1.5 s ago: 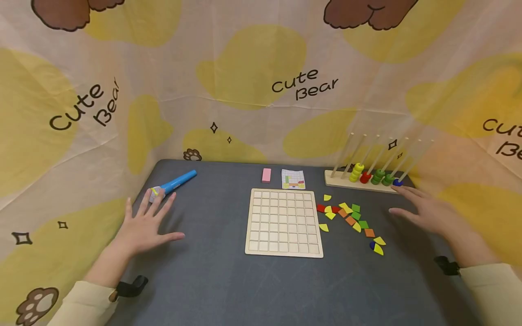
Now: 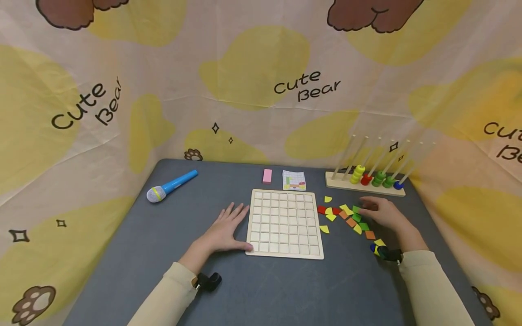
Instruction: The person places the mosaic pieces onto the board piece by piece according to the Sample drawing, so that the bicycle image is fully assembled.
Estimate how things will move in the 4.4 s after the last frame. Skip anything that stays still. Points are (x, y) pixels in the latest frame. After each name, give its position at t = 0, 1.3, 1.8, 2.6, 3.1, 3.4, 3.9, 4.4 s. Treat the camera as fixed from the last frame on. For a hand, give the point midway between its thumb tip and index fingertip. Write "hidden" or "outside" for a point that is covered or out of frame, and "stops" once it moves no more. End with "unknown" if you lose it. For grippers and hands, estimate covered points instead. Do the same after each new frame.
green square mosaic tile: (356, 209) (355, 209) (356, 197) (330, 193) (310, 198) (299, 199) (285, 203) (272, 206)
right hand: (356, 205) (352, 209) (355, 201) (329, 194) (309, 198) (299, 200) (284, 203) (271, 206)

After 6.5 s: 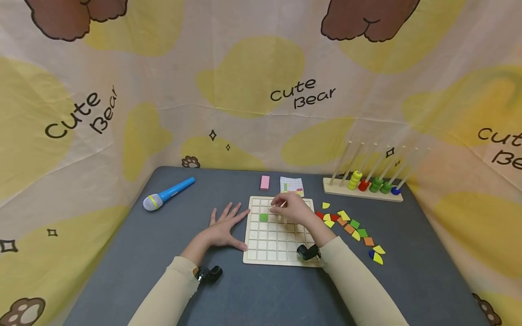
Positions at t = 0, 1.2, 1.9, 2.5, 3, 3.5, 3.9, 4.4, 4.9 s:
green square mosaic tile: (355, 224) (355, 224) (355, 224) (355, 224) (355, 224) (355, 224) (354, 224) (356, 219) (347, 211)
right hand: (268, 210) (302, 207) (322, 209) (337, 211) (348, 215) (353, 223) (352, 225) (353, 223) (345, 211)

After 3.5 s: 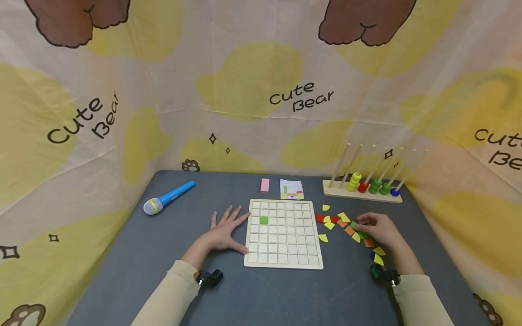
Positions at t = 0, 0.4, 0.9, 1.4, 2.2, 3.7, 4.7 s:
green square mosaic tile: (355, 225) (354, 225) (355, 221) (347, 212) (325, 212) (294, 214) (274, 221)
right hand: (353, 225) (352, 227) (353, 224) (345, 212) (325, 211) (293, 213) (273, 221)

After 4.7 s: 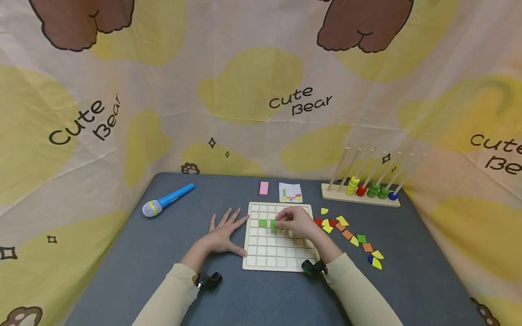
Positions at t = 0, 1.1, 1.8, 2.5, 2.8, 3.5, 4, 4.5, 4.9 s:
green square mosaic tile: (273, 224) (261, 231) stops
right hand: (272, 224) (259, 230) (259, 231) (265, 222) (272, 219) (291, 211) (301, 208) (311, 206) (316, 206)

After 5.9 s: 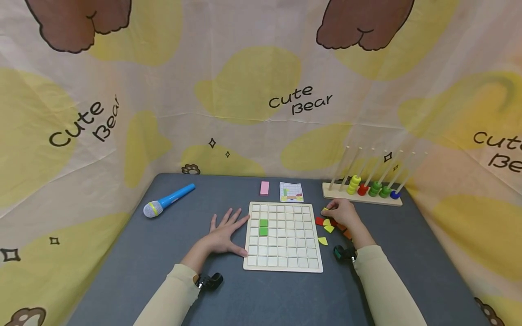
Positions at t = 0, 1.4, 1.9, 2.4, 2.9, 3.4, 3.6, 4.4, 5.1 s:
yellow quarter-circle mosaic tile: (325, 210) (302, 206) (290, 213) (280, 217) (273, 221) stops
right hand: (323, 212) (299, 206) (288, 213) (277, 217) (272, 221) (270, 222) (269, 223) (275, 217) (290, 214)

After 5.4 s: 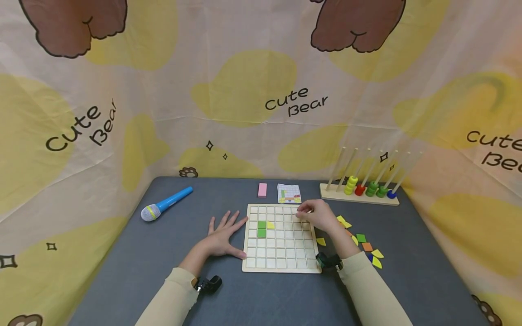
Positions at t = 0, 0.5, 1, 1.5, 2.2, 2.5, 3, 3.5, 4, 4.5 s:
green square mosaic tile: (360, 238) (360, 238) (360, 238) (360, 238) (360, 238) (360, 238) (360, 238) (361, 236) (360, 228) (346, 220)
right hand: (295, 214) (305, 214) (316, 216) (327, 218) (344, 223) (350, 227) (357, 234) (358, 238) (357, 233) (342, 222)

